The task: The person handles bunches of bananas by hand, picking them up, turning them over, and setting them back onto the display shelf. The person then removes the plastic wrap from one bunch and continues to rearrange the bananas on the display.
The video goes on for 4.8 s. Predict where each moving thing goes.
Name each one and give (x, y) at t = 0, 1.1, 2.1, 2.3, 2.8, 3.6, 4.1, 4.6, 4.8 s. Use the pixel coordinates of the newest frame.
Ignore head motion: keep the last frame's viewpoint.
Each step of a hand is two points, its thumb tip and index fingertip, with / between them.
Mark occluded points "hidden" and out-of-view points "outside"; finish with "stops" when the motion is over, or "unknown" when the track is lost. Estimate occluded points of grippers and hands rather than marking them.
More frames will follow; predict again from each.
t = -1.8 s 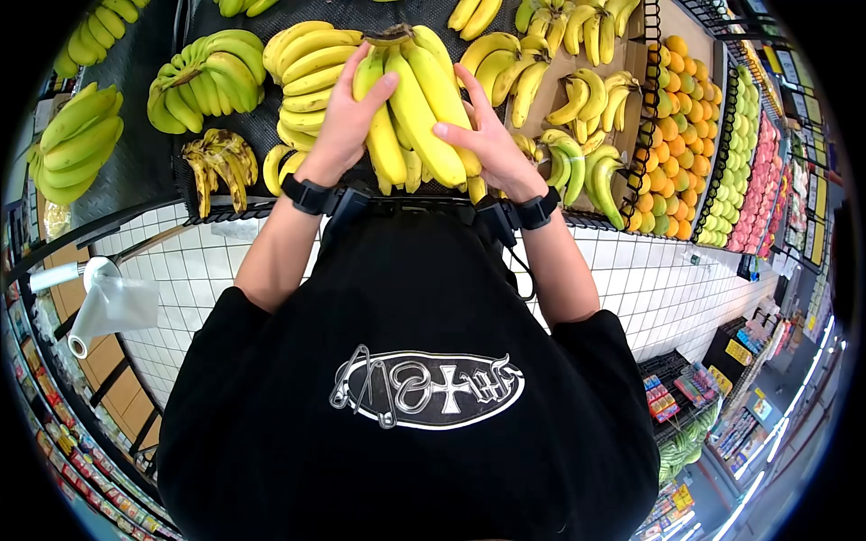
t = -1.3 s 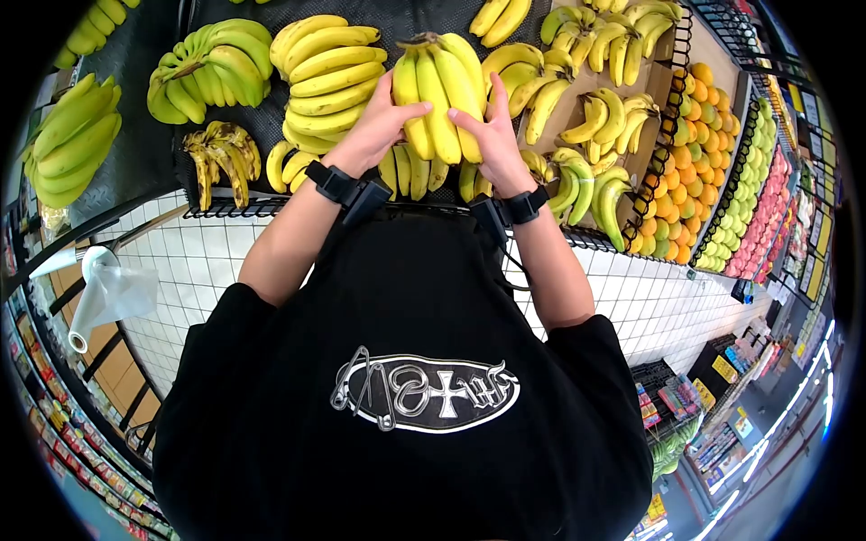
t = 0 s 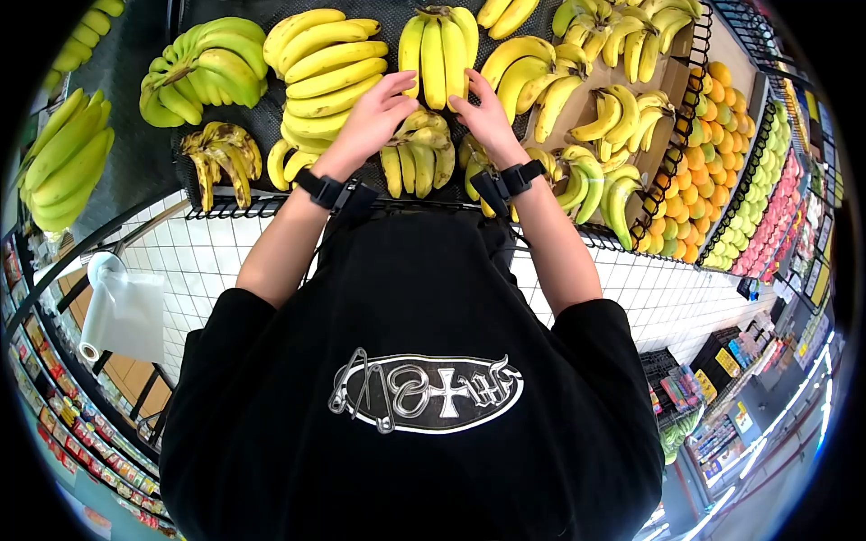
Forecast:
large yellow banana bunch: (325, 74) (329, 85) (352, 81) (331, 95) (336, 129) (317, 134) (322, 132) (323, 128) (329, 127)
left hand: (416, 99)/(413, 70) (287, 87)/(295, 83) (336, 65)/(340, 59) (342, 82)/(323, 75) (326, 152)/(327, 134) (340, 165)/(333, 137) (326, 174)/(322, 145) (332, 166)/(334, 131) (334, 167)/(330, 140)
right hand: (449, 94)/(464, 70) (445, 167)/(441, 152) (509, 171)/(502, 159) (493, 174)/(487, 161) (467, 150)/(458, 138) (377, 130)/(403, 95) (368, 136)/(399, 93) (375, 130)/(399, 94) (380, 135)/(401, 101)

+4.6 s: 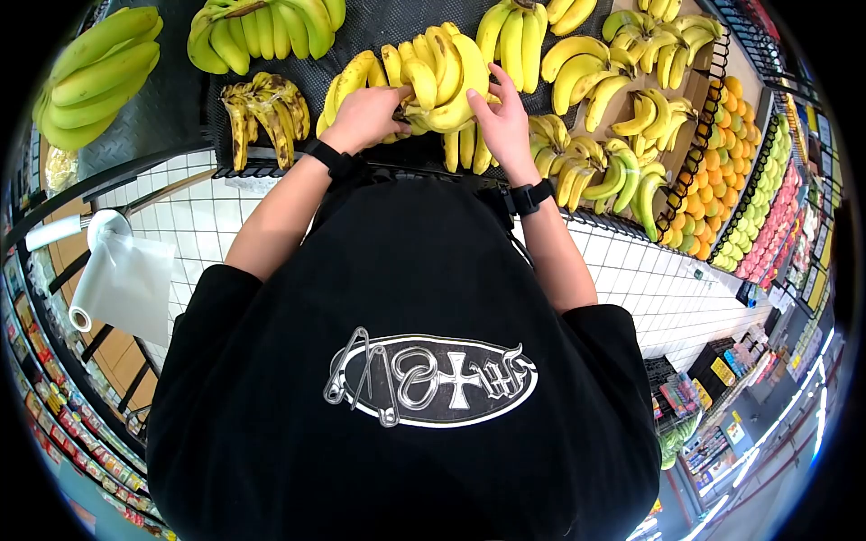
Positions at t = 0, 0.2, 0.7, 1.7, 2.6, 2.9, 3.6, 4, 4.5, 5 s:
large yellow banana bunch: (409, 81) (413, 81) (419, 73) (374, 62) (411, 43) (409, 57) (405, 40) (390, 33) (412, 34) (399, 32)
left hand: (405, 125)/(410, 91) (407, 126)/(404, 99) (404, 104)/(403, 80) (390, 32)/(388, 28) (428, 24)/(429, 22) (422, 42)/(433, 13) outside outside outside outside
right hand: (467, 90)/(487, 63) (470, 96)/(487, 71) (504, 96)/(508, 76) (437, 107)/(455, 46) (518, 59)/(506, 48) (525, 46)/(492, 42) (500, 19)/(475, 23) (470, 20)/(447, 21) (508, 18)/(491, 22) (475, 12)/(465, 20)

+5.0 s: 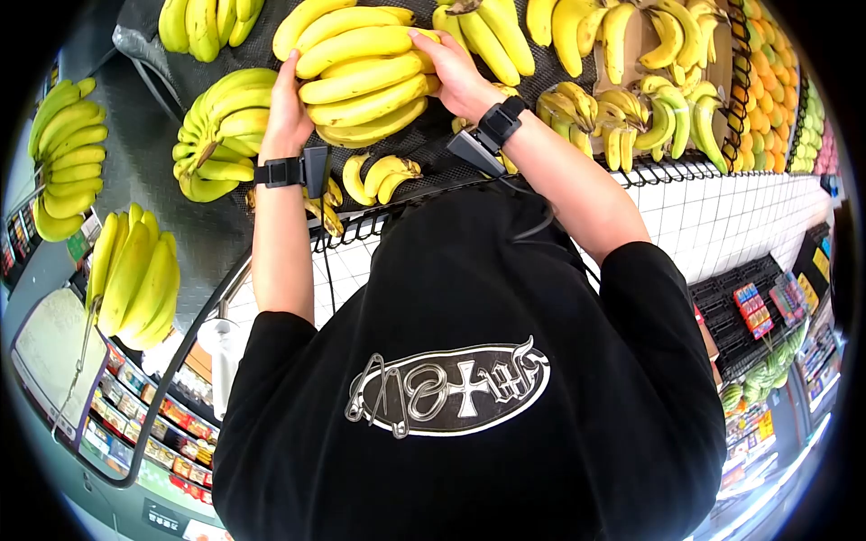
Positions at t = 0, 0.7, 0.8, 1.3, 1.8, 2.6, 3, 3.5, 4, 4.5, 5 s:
large green banana bunch: (222, 134) (222, 134) (222, 134) (222, 134) (222, 134) (243, 116) (233, 178) (253, 222) (325, 177) (400, 160) (527, 122)
left hand: (292, 48)/(321, 44) (383, 112)/(313, 72) (379, 115)/(309, 77) (352, 135)/(302, 106) (332, 172)/(308, 149) (207, 107)/(215, 103) (210, 179)/(211, 169) (247, 225)/(241, 211) (338, 254)/(315, 234) (359, 244)/(392, 240) (483, 177)/(510, 173)
right hand: (409, 29)/(411, 31) (409, 81)/(413, 57) (398, 98)/(408, 56) (391, 114)/(387, 83) (401, 111)/(406, 68) (576, 146)/(570, 124) (623, 158)/(616, 137) (590, 128)/(575, 111) (528, 154)/(507, 124) (563, 193)/(504, 108) (644, 148)/(584, 118)

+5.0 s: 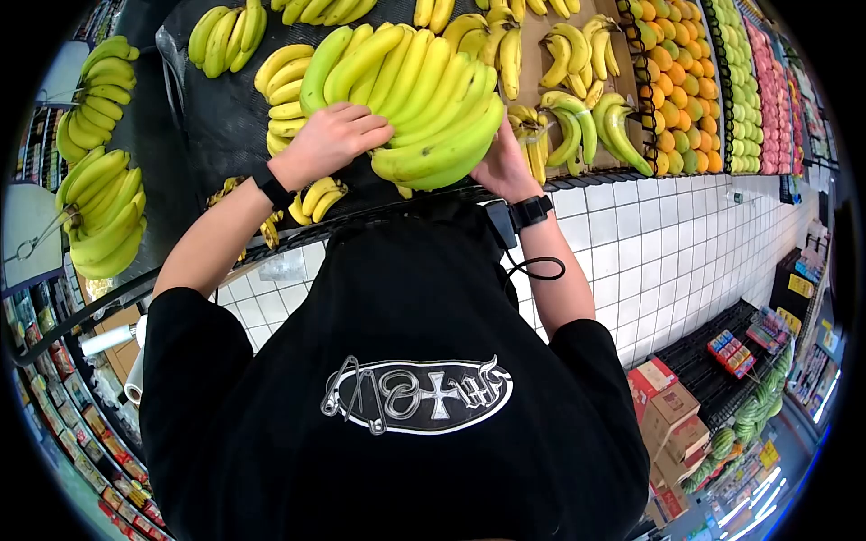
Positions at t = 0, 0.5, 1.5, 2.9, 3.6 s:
large green banana bunch: (406, 103) (406, 105) (390, 107) (179, 243) (208, 235)
left hand: (365, 136)/(384, 129) (351, 138)/(372, 118) (353, 126)/(355, 112) (131, 247)/(119, 197) (152, 235)/(145, 194)
right hand: (503, 102)/(456, 99) (488, 99)/(453, 102) (501, 89)/(464, 81) (305, 242)/(302, 119) (357, 210)/(352, 144)

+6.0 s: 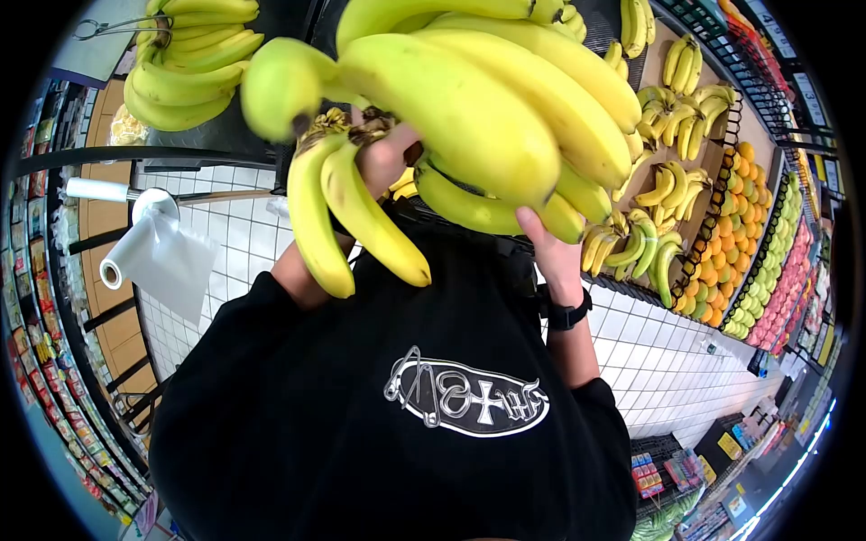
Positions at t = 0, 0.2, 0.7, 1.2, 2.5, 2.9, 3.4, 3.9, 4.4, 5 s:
large green banana bunch: (453, 128) (444, 120) (387, 105) (359, 83) (353, 75) (369, 74) (371, 71) (373, 81) (364, 86) (357, 80)
left hand: (418, 123)/(417, 102) (422, 110)/(432, 94) (351, 101)/(357, 90) (333, 58)/(338, 45) (333, 76)/(331, 64) (335, 53)/(332, 43) (310, 53)/(288, 60) (308, 55)/(300, 61) (312, 58)/(307, 59) (320, 54)/(313, 51)
right hand: (512, 204)/(526, 185) (505, 190)/(513, 172) (434, 119)/(452, 93) (396, 63)/(408, 53) (333, 77)/(304, 54) (324, 46)/(309, 31) (330, 4)/(319, 12) (351, 6)/(352, 3) (357, 100)/(346, 66) (365, 110)/(339, 84)

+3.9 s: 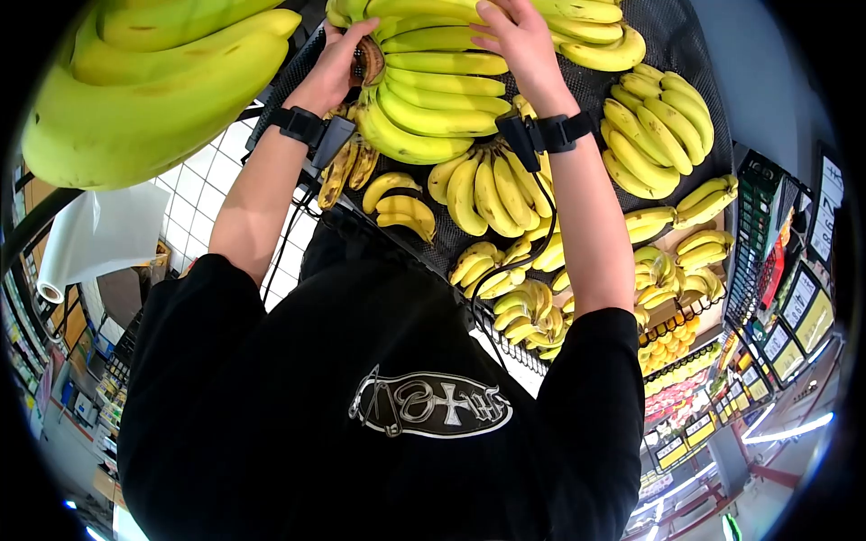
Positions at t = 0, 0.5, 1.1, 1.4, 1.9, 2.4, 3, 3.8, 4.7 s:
large green banana bunch: (426, 74) (411, 74) (408, 62) (410, 58) (422, 49) (430, 52) (437, 58) stops
left hand: (371, 23)/(354, 9) (373, 24)/(364, 7) (388, 29)/(380, 9) (401, 22)/outside (427, 34)/outside (438, 30)/outside (253, 122)/(277, 64) (113, 126)/(153, 54) (170, 161)/(139, 101)
right hand: (483, 6)/outside (404, 150)/(416, 92) (405, 150)/(391, 107) (414, 159)/(408, 114) (401, 160)/(405, 105) (432, 167)/(450, 120) (656, 364)/(668, 351) (231, 269)/(227, 119) (214, 149)/(222, 62)

